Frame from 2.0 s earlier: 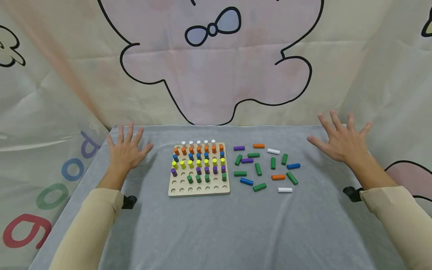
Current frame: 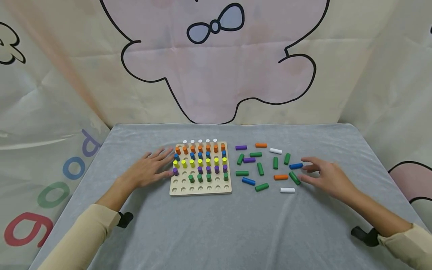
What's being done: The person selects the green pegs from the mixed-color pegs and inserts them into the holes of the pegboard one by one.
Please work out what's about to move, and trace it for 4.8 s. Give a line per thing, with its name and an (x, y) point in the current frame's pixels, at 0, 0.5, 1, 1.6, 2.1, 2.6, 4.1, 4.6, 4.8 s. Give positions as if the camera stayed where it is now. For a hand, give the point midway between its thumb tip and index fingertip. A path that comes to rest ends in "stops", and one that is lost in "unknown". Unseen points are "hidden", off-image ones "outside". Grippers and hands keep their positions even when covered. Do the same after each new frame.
green peg: (294, 178) (294, 178) (294, 178) (294, 176) (293, 172) (291, 169) (272, 154) (251, 151) (243, 155)
right hand: (304, 169) (299, 178) (300, 179) (300, 177) (301, 169) (296, 166) (277, 150) (255, 148) (246, 151)

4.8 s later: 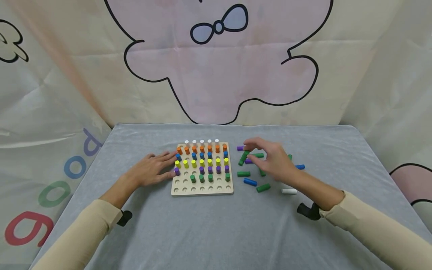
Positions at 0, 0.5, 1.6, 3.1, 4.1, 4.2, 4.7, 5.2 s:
green peg: (245, 155) (227, 167) (219, 177) stops
right hand: (248, 152) (229, 163) (220, 174) (290, 147) (292, 156) stops

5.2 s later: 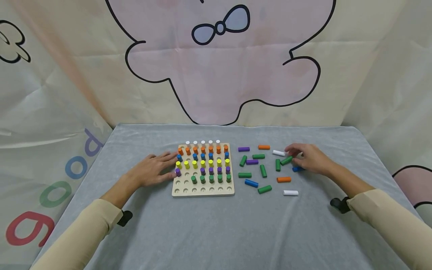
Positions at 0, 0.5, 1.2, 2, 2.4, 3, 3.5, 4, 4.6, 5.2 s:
green peg: (286, 160) (281, 160) (270, 161) (239, 179) (233, 184) (231, 186) stops
right hand: (292, 157) (285, 156) (272, 158) (243, 177) (236, 181) (232, 183) (231, 184) (231, 186) (256, 161) (274, 159)

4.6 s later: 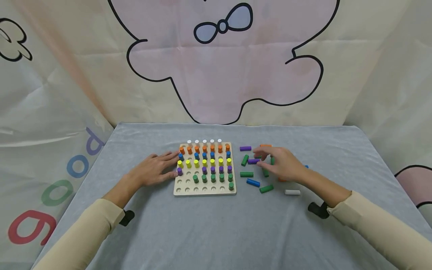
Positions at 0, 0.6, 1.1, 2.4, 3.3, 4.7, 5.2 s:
green peg: (273, 160) (273, 160) (276, 163) (275, 163) (270, 162) (256, 164) (236, 174)
right hand: (258, 160) (276, 159) (278, 160) (281, 160) (272, 160) (258, 163) (239, 170)

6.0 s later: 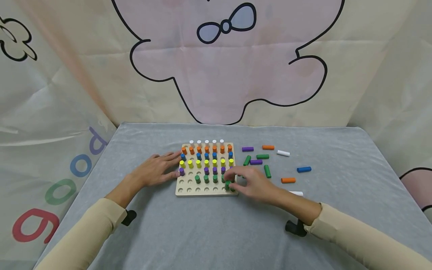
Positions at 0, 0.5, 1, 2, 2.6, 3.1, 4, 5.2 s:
right hand: (229, 185) (226, 186) (226, 185) (261, 158) (270, 156) (270, 156) (277, 153) (270, 150)

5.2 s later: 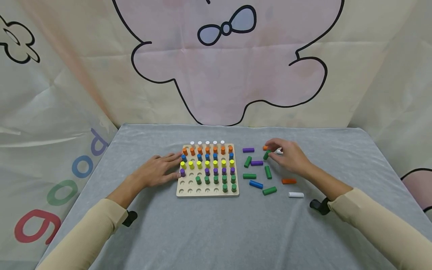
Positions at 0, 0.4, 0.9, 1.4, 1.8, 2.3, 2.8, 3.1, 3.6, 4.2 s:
green peg: (267, 155) (258, 155) (246, 160) (232, 169) (222, 177) (216, 185) (216, 187) stops
right hand: (271, 151) (261, 152) (248, 158) (233, 167) (222, 175) (217, 182) (216, 184) (216, 185) (218, 182) (257, 166)

